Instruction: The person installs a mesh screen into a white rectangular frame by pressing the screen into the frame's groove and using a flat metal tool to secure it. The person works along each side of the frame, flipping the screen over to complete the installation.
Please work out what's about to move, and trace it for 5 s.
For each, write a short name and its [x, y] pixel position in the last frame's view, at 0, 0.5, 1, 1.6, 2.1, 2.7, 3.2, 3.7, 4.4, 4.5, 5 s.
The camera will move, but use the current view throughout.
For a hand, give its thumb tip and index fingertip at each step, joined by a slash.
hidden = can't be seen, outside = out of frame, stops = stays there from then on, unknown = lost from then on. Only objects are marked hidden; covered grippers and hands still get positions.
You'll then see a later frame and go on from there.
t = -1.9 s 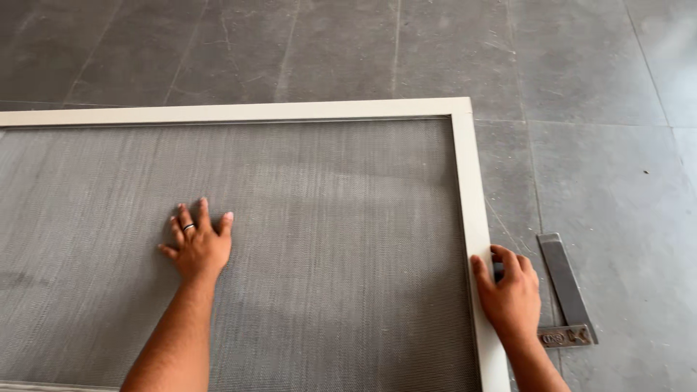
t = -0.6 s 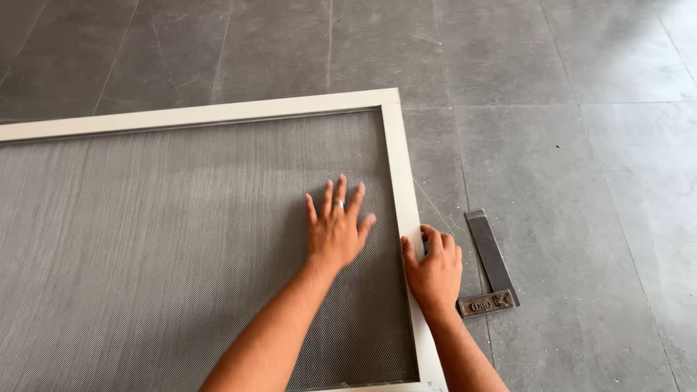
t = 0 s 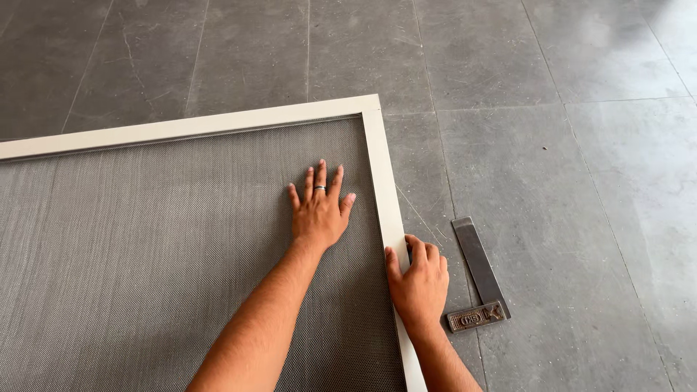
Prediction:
white-framed mesh screen: [191, 261] [164, 289] [63, 303] outside outside [123, 297] [122, 336] [130, 336] [124, 339] [118, 335] [108, 322]
metal try square: [479, 273] [479, 273] [465, 280] [431, 308] outside [234, 384] outside [249, 380] outside outside [234, 376]
left hand: [352, 194]/[338, 166] [355, 267]/[345, 233] outside/[204, 366] outside outside/[191, 391] outside outside outside outside outside outside
right hand: [389, 251]/[408, 238] [390, 256]/[410, 239] [472, 300]/[504, 295] [445, 286]/[453, 283] [161, 292]/[190, 281] [292, 324]/[312, 322] [284, 354]/[304, 342] [303, 331]/[320, 319] outside/[251, 373] outside [316, 323]/[335, 315]

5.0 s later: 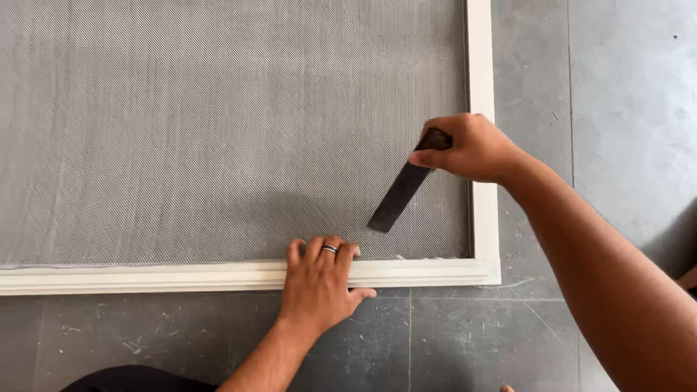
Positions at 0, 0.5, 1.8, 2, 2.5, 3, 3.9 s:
white-framed mesh screen: [212, 120] [181, 88] [164, 97] [150, 89] [130, 48] [105, 9] [110, 88]
metal try square: [407, 183] [406, 137] [598, 145] stops
left hand: [375, 297]/[351, 251] [373, 286]/[355, 243] [374, 273]/[347, 229] [375, 269]/[344, 217] [328, 236]/[347, 192] [311, 208]/[349, 167] [340, 235]/[357, 218]
right hand: [416, 166]/[432, 162] [427, 117]/[436, 128] [536, 162]/[554, 157] [572, 152]/[495, 141] [463, 103]/[403, 74] [461, 47]/[403, 8] [632, 133]/[571, 104]

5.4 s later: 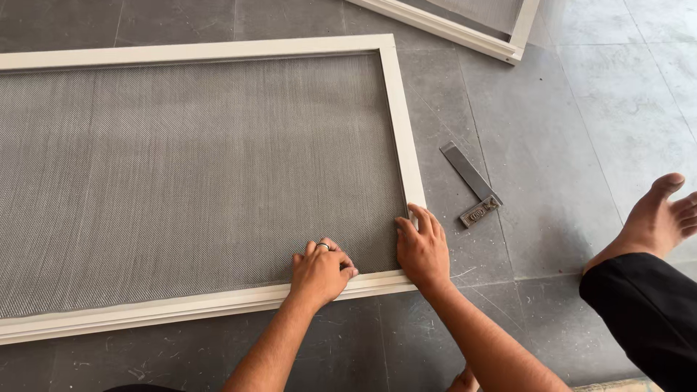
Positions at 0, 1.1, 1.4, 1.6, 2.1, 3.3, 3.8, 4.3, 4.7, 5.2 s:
white-framed mesh screen: [185, 180] [195, 181] [196, 179] [197, 181] [196, 183] [211, 180] [220, 183] [219, 186] [230, 183] [239, 204]
left hand: [355, 273]/[349, 272] [352, 270]/[347, 269] [354, 271]/[348, 268] [353, 273]/[351, 272] [356, 276]/[348, 274] [378, 275]/[367, 263] [377, 270]/[368, 264] [383, 274]/[372, 268] [394, 280]/[391, 266] [398, 308]/[397, 303]
right hand: [400, 232]/[399, 220] [359, 275]/[364, 271] [359, 274]/[368, 274] [360, 274]/[372, 274] [361, 267]/[364, 265] [378, 269]/[384, 269] [389, 272]/[395, 273] [389, 271]/[391, 266] [404, 238]/[406, 237] [416, 240]/[424, 222]

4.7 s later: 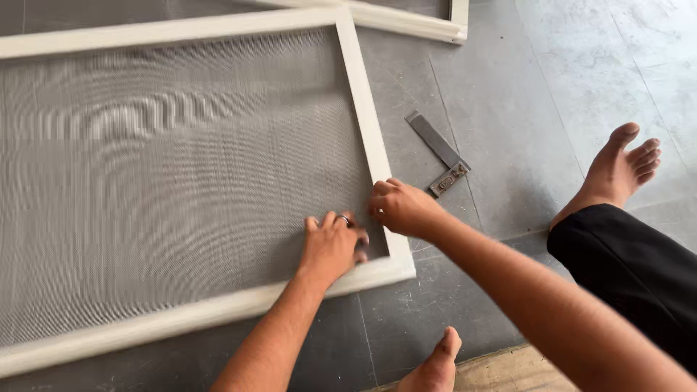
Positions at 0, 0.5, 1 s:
white-framed mesh screen: [169, 174] [183, 198] [183, 202]
left hand: [366, 258]/[361, 244] [372, 285]/[370, 280] [373, 286]/[369, 269]
right hand: [372, 214]/[374, 211] [385, 214]/[391, 194] [387, 217]/[393, 196]

